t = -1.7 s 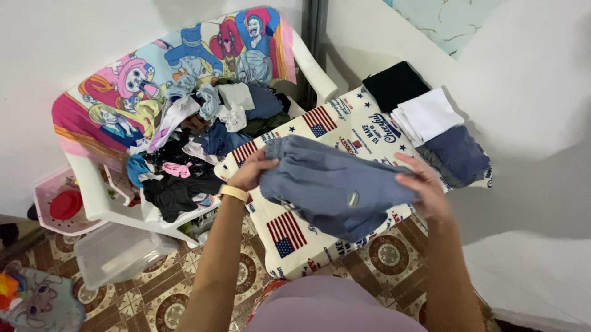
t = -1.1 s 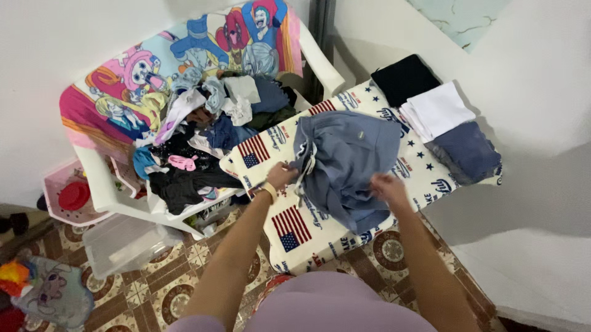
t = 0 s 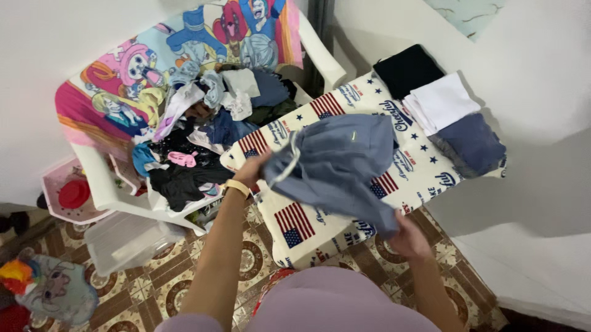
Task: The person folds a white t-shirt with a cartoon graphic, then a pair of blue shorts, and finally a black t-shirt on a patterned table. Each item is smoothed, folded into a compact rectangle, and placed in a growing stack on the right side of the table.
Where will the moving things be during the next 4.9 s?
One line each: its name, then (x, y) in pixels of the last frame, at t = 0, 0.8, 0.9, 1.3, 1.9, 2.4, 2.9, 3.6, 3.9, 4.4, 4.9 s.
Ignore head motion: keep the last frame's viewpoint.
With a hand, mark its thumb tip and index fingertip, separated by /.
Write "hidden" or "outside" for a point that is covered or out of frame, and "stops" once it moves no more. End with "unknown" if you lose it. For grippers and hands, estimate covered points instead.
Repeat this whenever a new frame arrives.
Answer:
blue drawstring shorts: (334, 168) (329, 182) (330, 182) (336, 179) (333, 168) (369, 57) (326, 150) (328, 156) (326, 170) (323, 169) (322, 165)
left hand: (269, 153)/(277, 158) (271, 183)/(272, 184) (270, 185)/(268, 186) (267, 184)/(266, 184) (261, 159)/(269, 158) (260, 36)/(272, 32) (265, 175)/(267, 177) (266, 185)/(268, 192) (267, 207)/(259, 213) (276, 169)/(269, 173) (270, 170)/(262, 175)
right hand: (395, 210)/(379, 214) (379, 207)/(351, 223) (370, 203)/(359, 208) (404, 201)/(408, 194) (396, 190)/(393, 186) (485, 31)/(462, 25) (392, 179)/(393, 181) (403, 176)/(407, 183) (381, 209)/(388, 220) (370, 178)/(377, 178) (374, 159)/(384, 155)

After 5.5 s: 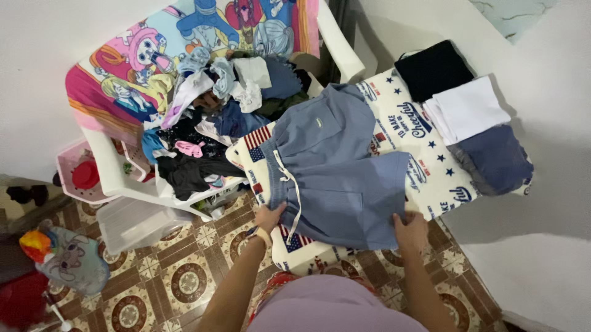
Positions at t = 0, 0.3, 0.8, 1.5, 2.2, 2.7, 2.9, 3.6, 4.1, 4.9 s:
left hand: (285, 205)/(271, 207) (284, 206)/(282, 202) (271, 213)/(268, 210) (320, 206)/(319, 178) (319, 212)/(311, 169) (277, 186)/(263, 182) (282, 183)/(269, 186) (272, 183)/(264, 182) (274, 191)/(263, 196) (272, 198)/(264, 202)
right hand: (394, 216)/(408, 215) (392, 224)/(400, 227) (389, 254)/(398, 246) (333, 189)/(335, 175) (315, 199)/(324, 178) (347, 183)/(364, 166) (305, 200)/(308, 180) (332, 188)/(339, 169) (366, 189)/(390, 178) (347, 234)/(361, 215)

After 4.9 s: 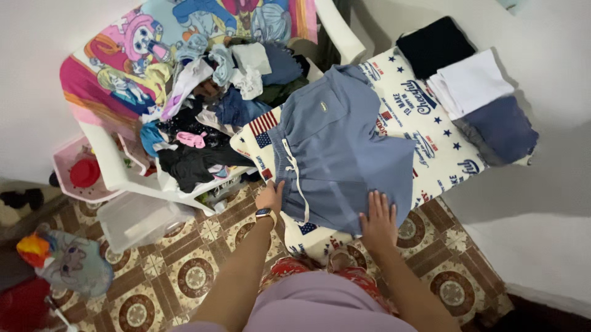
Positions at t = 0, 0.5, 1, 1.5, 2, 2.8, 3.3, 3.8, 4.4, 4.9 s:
blue drawstring shorts: (340, 151) (337, 152) (344, 154) (350, 157) (346, 165) (351, 161) (353, 161) (352, 167) (354, 161) (350, 157)
left hand: (283, 182)/(274, 188) (285, 186)/(276, 191) (295, 189)/(276, 186) (290, 190)/(280, 192) (285, 200)/(274, 202) (345, 175)/(318, 152) (345, 175)/(317, 152) (347, 174)/(318, 149) (278, 151)/(274, 138) (267, 150)/(264, 143)
right hand: (361, 212)/(373, 193) (373, 219)/(390, 202) (409, 154)/(421, 153) (406, 170)/(412, 174) (420, 175)/(424, 178) (369, 115)/(377, 109) (393, 113)/(397, 118) (404, 133)/(414, 136) (364, 82)/(366, 90) (360, 68)/(361, 73)

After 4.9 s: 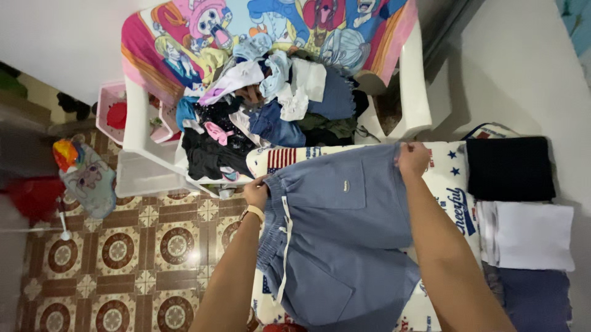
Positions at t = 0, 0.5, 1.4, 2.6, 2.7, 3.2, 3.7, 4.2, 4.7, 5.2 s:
left hand: (266, 180)/(266, 172) (272, 193)/(253, 194) (324, 202)/(322, 177) (325, 207)/(306, 171) (325, 207)/(306, 172) (320, 204)/(314, 174) (341, 246)/(341, 222) (323, 266)/(325, 244) (278, 266)/(284, 249) (283, 303)/(298, 290)
right hand: (401, 143)/(401, 147) (331, 190)/(342, 173) (342, 186)/(352, 168) (372, 156)/(385, 139) (365, 157)/(387, 142) (351, 213)/(360, 191) (374, 257)/(400, 238) (374, 282)/(393, 261) (379, 299)/(399, 283) (359, 331)/(383, 327)

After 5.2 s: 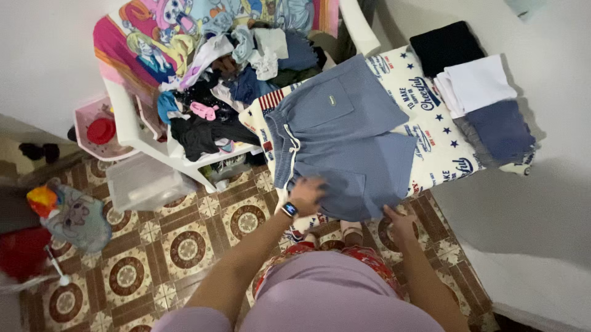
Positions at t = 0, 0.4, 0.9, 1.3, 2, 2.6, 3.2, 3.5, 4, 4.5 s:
blue drawstring shorts: (342, 140) (343, 141) (343, 134) (345, 124) (345, 124) (345, 112) (336, 120) stops
left hand: (317, 207)/(326, 195) (329, 221)/(339, 194) (284, 187)/(290, 168) (284, 176)/(284, 166) (289, 175)/(289, 166) (277, 127)/(279, 133) (267, 138)/(272, 142) (272, 136)/(277, 140) (271, 126)/(271, 123) (282, 133)/(275, 143)
right hand: (385, 207)/(403, 203) (390, 210)/(396, 211) (417, 181)/(416, 173) (423, 155)/(423, 144) (425, 138)/(422, 137) (367, 49)/(371, 46) (373, 83)/(379, 79) (382, 111)/(400, 109) (403, 119)/(408, 123) (408, 127)/(405, 132)

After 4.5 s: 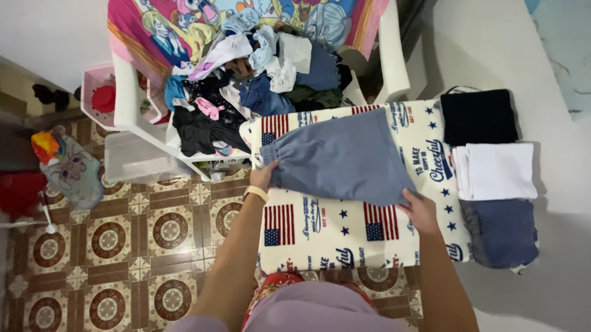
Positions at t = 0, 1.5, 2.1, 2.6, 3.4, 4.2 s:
blue drawstring shorts: (338, 159) (334, 188) (334, 188) (334, 188) (330, 183) (332, 177)
left hand: (276, 160)/(268, 165) (312, 170)/(294, 150) (325, 187)/(320, 166) (323, 189)/(318, 168) (357, 223)/(371, 207) (294, 214)/(298, 192)
right hand: (408, 191)/(405, 193) (361, 157)/(370, 137) (344, 189)/(352, 167) (384, 212)/(399, 190) (391, 226)/(376, 213) (394, 201)/(394, 194)

